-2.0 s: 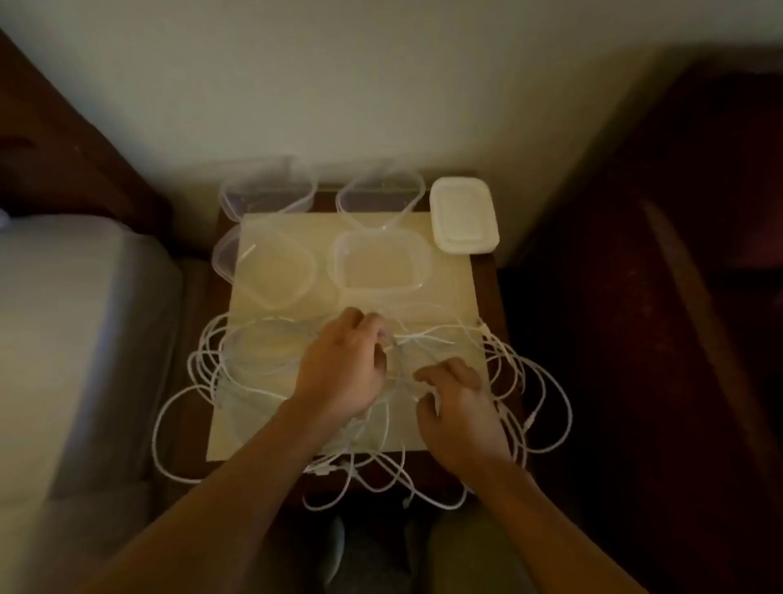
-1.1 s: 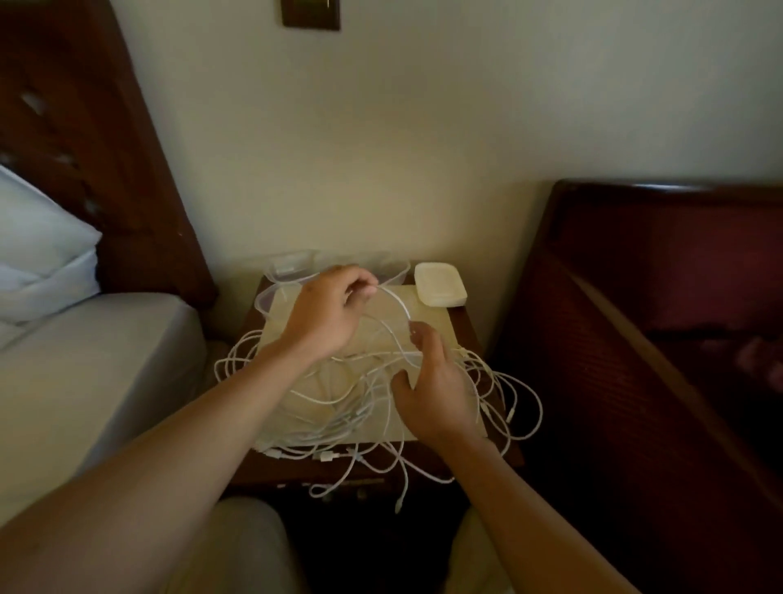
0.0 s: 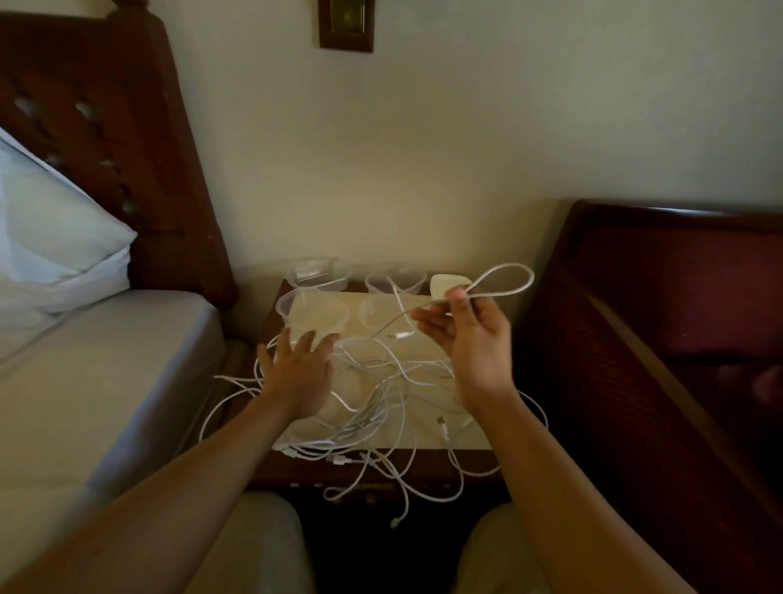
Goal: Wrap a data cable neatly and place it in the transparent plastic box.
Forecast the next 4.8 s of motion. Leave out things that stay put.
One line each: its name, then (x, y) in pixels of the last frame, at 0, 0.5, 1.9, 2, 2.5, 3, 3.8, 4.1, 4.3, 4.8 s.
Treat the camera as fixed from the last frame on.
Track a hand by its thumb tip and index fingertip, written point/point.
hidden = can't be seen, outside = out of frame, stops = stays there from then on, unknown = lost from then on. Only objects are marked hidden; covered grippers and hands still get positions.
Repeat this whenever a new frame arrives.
white data cable: (471, 291) (430, 332) (391, 288) (390, 283) (375, 285) (376, 350) (365, 309) (359, 282) (368, 285) (371, 307)
left hand: (329, 361)/(336, 331) (350, 319)/(357, 315) (340, 260)/(338, 290) (354, 258)/(358, 281) (301, 224)/(326, 235) (361, 387)/(354, 377) (317, 276)/(311, 295) (316, 235)/(301, 254) (328, 231)/(324, 251) (345, 290)/(335, 309)
right hand: (459, 292)/(440, 300) (449, 338)/(437, 348) (389, 363)/(389, 358) (351, 351)/(372, 354) (380, 349)/(391, 350) (381, 383)/(400, 367) (407, 366)/(412, 357) (399, 334)/(406, 328) (406, 345)/(411, 336) (406, 325)/(410, 311)

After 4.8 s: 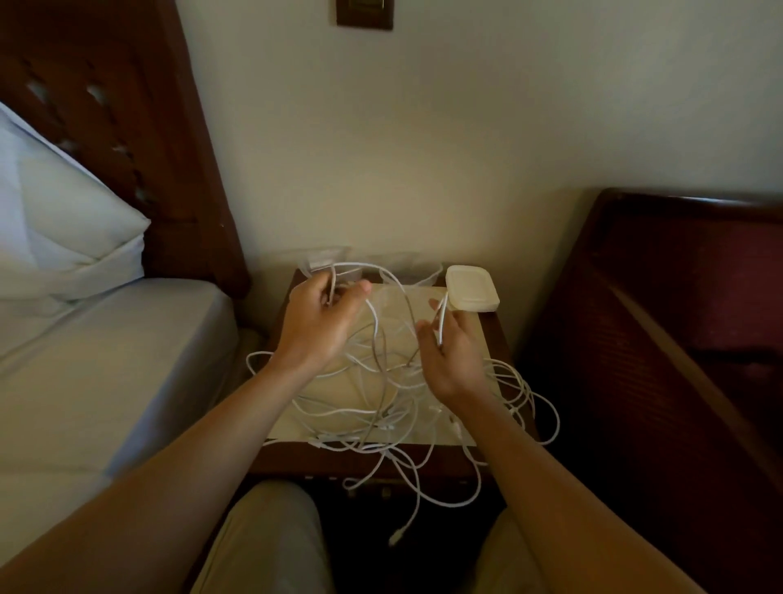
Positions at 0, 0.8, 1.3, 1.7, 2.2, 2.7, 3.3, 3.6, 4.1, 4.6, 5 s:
white data cable: (389, 300) (401, 298) (448, 390) (446, 460) (474, 503) (459, 465) (408, 481) (427, 493) (414, 485) (415, 519) (470, 531)
left hand: (363, 282)/(353, 302) (319, 327)/(347, 313) (345, 386)/(348, 284) (418, 414)/(435, 401) (389, 434)/(385, 380) (411, 441)/(421, 463) (345, 396)/(356, 398) (406, 501)/(441, 440) (356, 402)/(375, 399) (366, 413)/(384, 405) (447, 536)/(462, 527)
right hand: (425, 319)/(429, 305) (427, 335)/(415, 339) (436, 374)/(415, 400) (426, 470)/(410, 493) (471, 456)/(446, 459) (489, 450)/(464, 458) (457, 513)/(430, 545) (449, 475)/(417, 511) (429, 523)/(414, 558) (465, 508)/(444, 558) (476, 466)/(442, 461)

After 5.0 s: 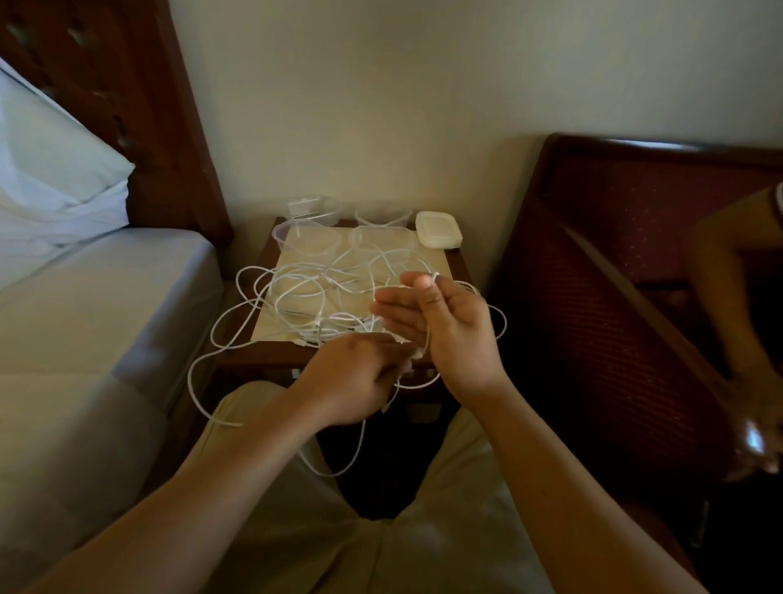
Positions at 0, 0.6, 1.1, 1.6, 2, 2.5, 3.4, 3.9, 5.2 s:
white data cable: (422, 343) (398, 356) (401, 373) (394, 373) (397, 377) (433, 341) (418, 343) (421, 333) (413, 336)
left hand: (407, 358)/(420, 357) (401, 318)/(396, 327) (393, 307)/(395, 334) (389, 308)/(392, 336) (397, 315)/(431, 330) (429, 377)/(431, 386) (404, 338)/(412, 359) (402, 375)/(398, 374) (380, 341)/(376, 347)
right hand: (422, 280)/(398, 284) (411, 311)/(405, 356) (412, 313)/(389, 342) (405, 329)/(381, 345) (410, 314)/(406, 329) (434, 295)/(413, 316) (448, 285)/(436, 306) (398, 326)/(402, 357) (395, 320)/(398, 353)

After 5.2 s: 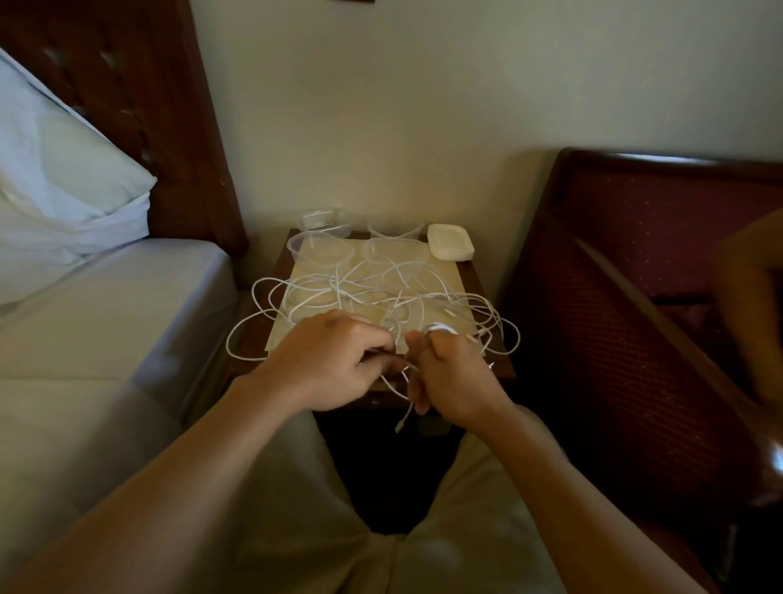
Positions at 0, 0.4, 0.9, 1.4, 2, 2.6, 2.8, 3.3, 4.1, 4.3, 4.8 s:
white data cable: (428, 349) (420, 376) (454, 305) (400, 343) (425, 364) (423, 356) (421, 357) (419, 368) (405, 352) (405, 357) (415, 362)
left hand: (395, 354)/(392, 360) (394, 324)/(399, 331) (410, 356)/(432, 333) (384, 322)/(385, 320) (391, 329)/(415, 292) (398, 305)/(418, 327) (397, 302)/(416, 328) (411, 323)/(415, 335) (379, 306)/(389, 319) (376, 310)/(387, 322) (393, 314)/(403, 332)
right hand: (411, 333)/(414, 366) (428, 324)/(419, 362) (494, 254)/(451, 258) (401, 310)/(391, 362) (444, 301)/(435, 341) (445, 286)/(408, 331) (441, 290)/(405, 333) (447, 305)/(416, 352) (434, 345)/(409, 347) (428, 351)/(414, 351) (439, 329)/(404, 348)

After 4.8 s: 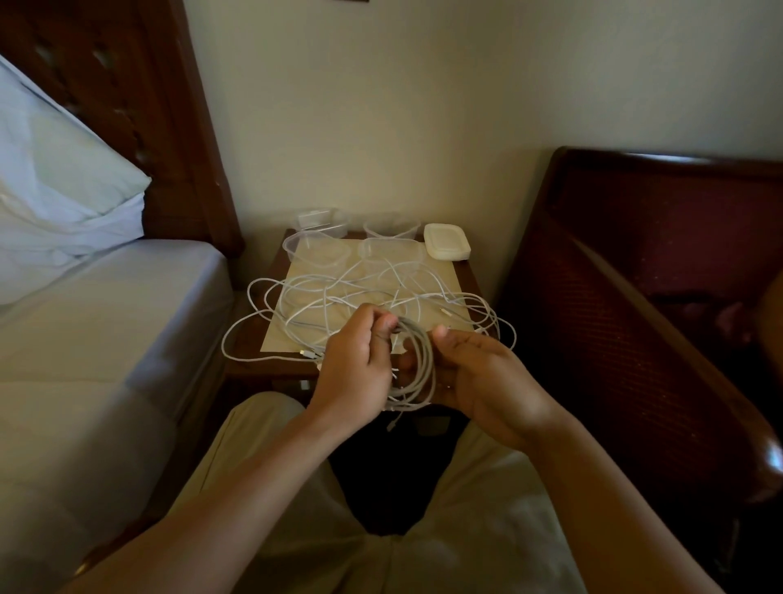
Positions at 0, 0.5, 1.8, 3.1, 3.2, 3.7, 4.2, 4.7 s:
white data cable: (410, 363) (424, 380) (413, 383) (452, 335) (452, 338) (439, 384) (437, 394) (430, 388)
left hand: (388, 314)/(398, 332) (410, 328)/(426, 337) (401, 334)/(426, 342) (388, 352)/(395, 356) (402, 379)/(413, 364) (421, 427)/(403, 431) (418, 432)/(412, 437) (398, 429)/(400, 424)
right hand: (434, 329)/(399, 348) (424, 331)/(397, 363) (434, 339)/(432, 370) (479, 304)/(486, 319) (487, 297)/(488, 314) (444, 325)/(424, 351) (422, 348)/(413, 378) (450, 334)/(438, 356)

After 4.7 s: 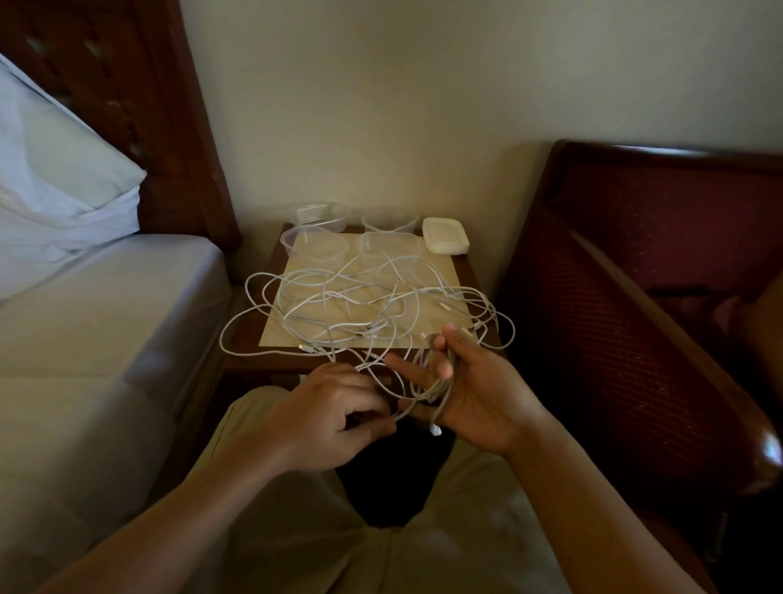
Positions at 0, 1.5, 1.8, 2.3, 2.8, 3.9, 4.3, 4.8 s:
white data cable: (429, 381) (410, 374) (411, 373) (406, 358) (406, 372) (399, 373) (401, 367) (415, 350)
left hand: (397, 422)/(400, 417) (391, 348)/(412, 336) (390, 344)/(413, 332) (396, 322)/(410, 314) (404, 332)/(414, 334) (391, 349)/(397, 351) (408, 341)/(399, 327) (370, 331)/(387, 331)
right hand: (449, 327)/(437, 349) (410, 353)/(396, 361) (413, 358)/(404, 369) (427, 345)/(410, 356) (411, 357)/(402, 367) (405, 363)/(391, 366) (419, 353)/(402, 364) (441, 340)/(423, 360)

